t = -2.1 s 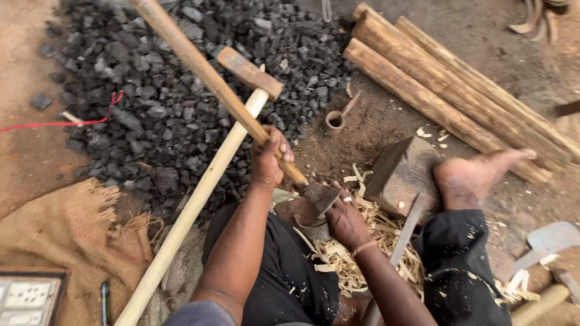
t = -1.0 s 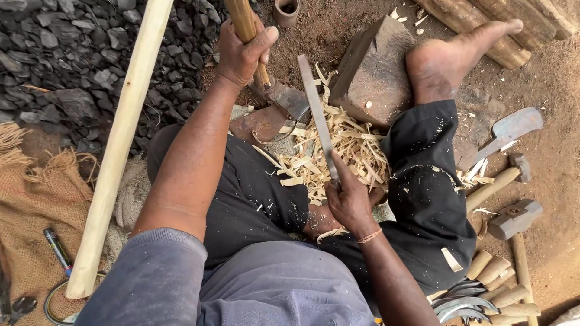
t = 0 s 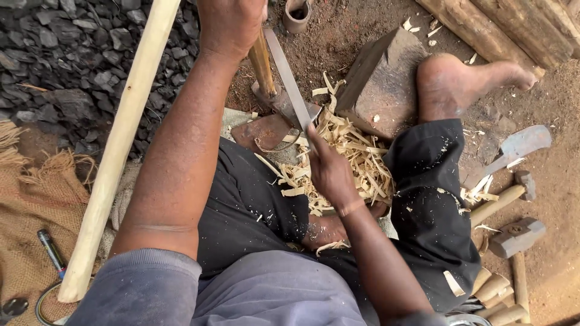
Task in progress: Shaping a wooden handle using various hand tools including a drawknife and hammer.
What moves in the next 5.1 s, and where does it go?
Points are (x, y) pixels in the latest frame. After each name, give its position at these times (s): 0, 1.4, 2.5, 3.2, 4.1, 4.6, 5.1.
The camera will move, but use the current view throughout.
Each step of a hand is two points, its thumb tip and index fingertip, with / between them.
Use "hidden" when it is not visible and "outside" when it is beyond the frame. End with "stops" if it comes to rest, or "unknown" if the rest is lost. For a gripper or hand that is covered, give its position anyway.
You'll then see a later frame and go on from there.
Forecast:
axe with brown wooden handle: (258, 54) (252, 49) (246, 41) outside outside outside outside
long flat metal file: (292, 89) (288, 85) (290, 72) (295, 120) (294, 133) (289, 129) (285, 126)
left hand: outside/(263, 6) outside/(258, 0) outside outside/(250, 11) outside/(246, 17) outside/(243, 17) (266, 7)/(250, 23)
right hand: (312, 151)/(310, 129) (312, 141)/(307, 120) (315, 130)/(309, 106) (313, 178)/(310, 152) (309, 189)/(310, 162) (303, 185)/(303, 159) (298, 184)/(301, 155)

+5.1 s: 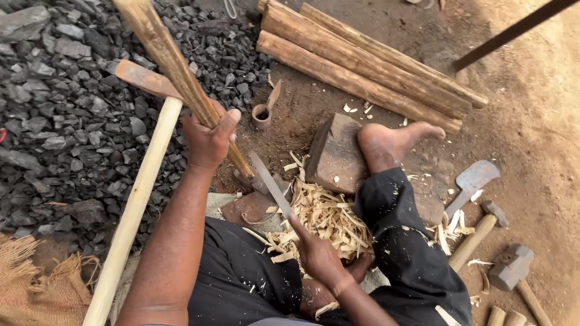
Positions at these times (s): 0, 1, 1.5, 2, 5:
axe with brown wooden handle: (207, 113) (231, 148) (213, 104) (205, 97) hidden
long flat metal file: (274, 192) (266, 159) (259, 147) (254, 148) (268, 162)
left hand: (237, 112)/(229, 124) (231, 105)/(232, 117) (233, 92)/(222, 102) (227, 90)/(216, 98) unknown
right hand: (296, 241)/(293, 214) (292, 211)/(285, 187) (282, 195)/(277, 173) (277, 194)/(273, 170) (293, 211)/(288, 188)

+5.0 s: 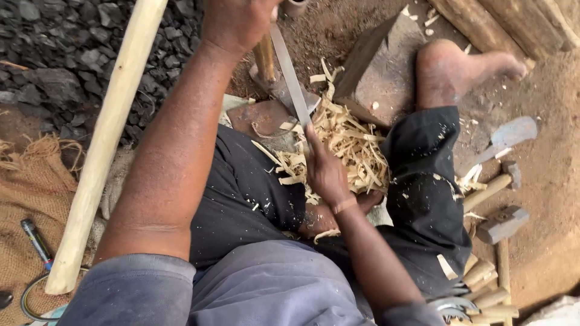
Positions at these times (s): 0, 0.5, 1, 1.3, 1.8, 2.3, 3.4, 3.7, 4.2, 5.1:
axe with brown wooden handle: hidden hidden (266, 38) (266, 37) (265, 25) (268, 18) (258, 29) (269, 37) (263, 33) (262, 28)
long flat metal file: (293, 83) (297, 59) (300, 47) (299, 94) (305, 69) (305, 57) (290, 61) (288, 59) (285, 62) (292, 71)
right hand: (307, 149)/(308, 122) (312, 130)/(312, 103) (311, 115)/(311, 91) (313, 152)/(315, 126) (317, 135)/(319, 107) (317, 122)/(320, 95) (306, 138)/(308, 108) (301, 139)/(305, 107) (300, 146)/(305, 114) (303, 148)/(307, 117)

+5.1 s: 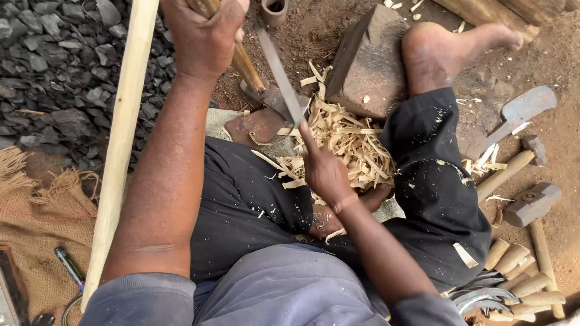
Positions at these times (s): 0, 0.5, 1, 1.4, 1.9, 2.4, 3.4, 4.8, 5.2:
axe with brown wooden handle: (238, 54) (237, 55) (239, 49) (234, 38) (236, 34) (235, 31) (234, 37) (156, 97) (232, 111)
long flat metal file: (283, 83) (287, 114) (287, 109) (287, 110) (292, 98) (281, 84) (279, 63) (405, 112) (377, 105)
left hand: outside/(237, 12) outside/(235, 9) outside/(232, 1) outside/(230, 1) outside/(221, 5) outside outside (77, 61)/(84, 73) (89, 99)/(114, 91)
right hand: (306, 154)/(304, 125) (306, 172)/(308, 143) (313, 164)/(310, 138) (313, 162)/(311, 134) (313, 149)/(309, 123) (309, 143)/(305, 116) (298, 138)/(297, 110) (365, 166)/(397, 139) (345, 158)/(377, 131)

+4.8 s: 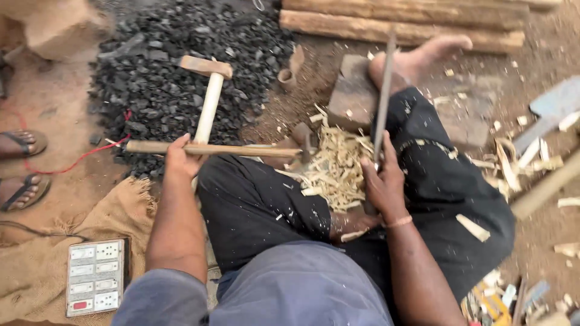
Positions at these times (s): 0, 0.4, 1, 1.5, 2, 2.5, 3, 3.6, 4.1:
axe with brown wooden handle: (227, 150) (281, 160) (287, 152) (179, 178) (172, 184) (289, 123) (289, 118) (263, 151) (263, 151)
long flat metal file: (382, 109) (360, 110) (357, 114) (337, 109) (335, 104) (339, 115) (329, 122) (366, 117) (367, 116)
left hand: (187, 133)/(190, 139) (191, 157)/(206, 154) (202, 172)/(199, 173) (279, 148)/(277, 138) (279, 139)/(283, 131) (290, 142)/(290, 140) (290, 140)/(291, 138) (227, 69)/(257, 54) (234, 144)/(210, 122)
right hand: (365, 160)/(388, 133) (348, 158)/(371, 132) (346, 166)/(365, 138) (332, 163)/(352, 131) (329, 158)/(350, 126) (333, 165)/(352, 133) (328, 166)/(343, 136) (347, 161)/(363, 137) (350, 163)/(369, 136)

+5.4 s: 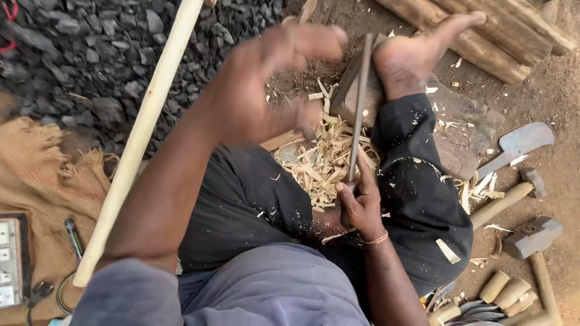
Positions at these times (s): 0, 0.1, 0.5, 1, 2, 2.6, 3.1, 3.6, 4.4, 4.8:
long flat metal file: (359, 118) (360, 119) (328, 166) (377, 108) (334, 160) (321, 149) (318, 143) (315, 134) (316, 160) (320, 158)
left hand: (311, 132)/(317, 52) (307, 77)/(296, 37) (291, 60)/(286, 58) (285, 56)/(280, 53) (295, 111)/(287, 119) (280, 103)/(274, 109) (284, 105)/(279, 111) (278, 91)/(273, 102) (292, 102)/(277, 103) (301, 106)/(289, 109)
right hand: (338, 185)/(357, 152) (338, 184)/(358, 151) (330, 193)/(333, 163) (366, 161)/(380, 127) (357, 211)/(348, 169) (349, 192)/(339, 154) (353, 189)/(339, 151) (346, 178)/(334, 140) (341, 220)/(334, 175) (345, 217)/(336, 172)

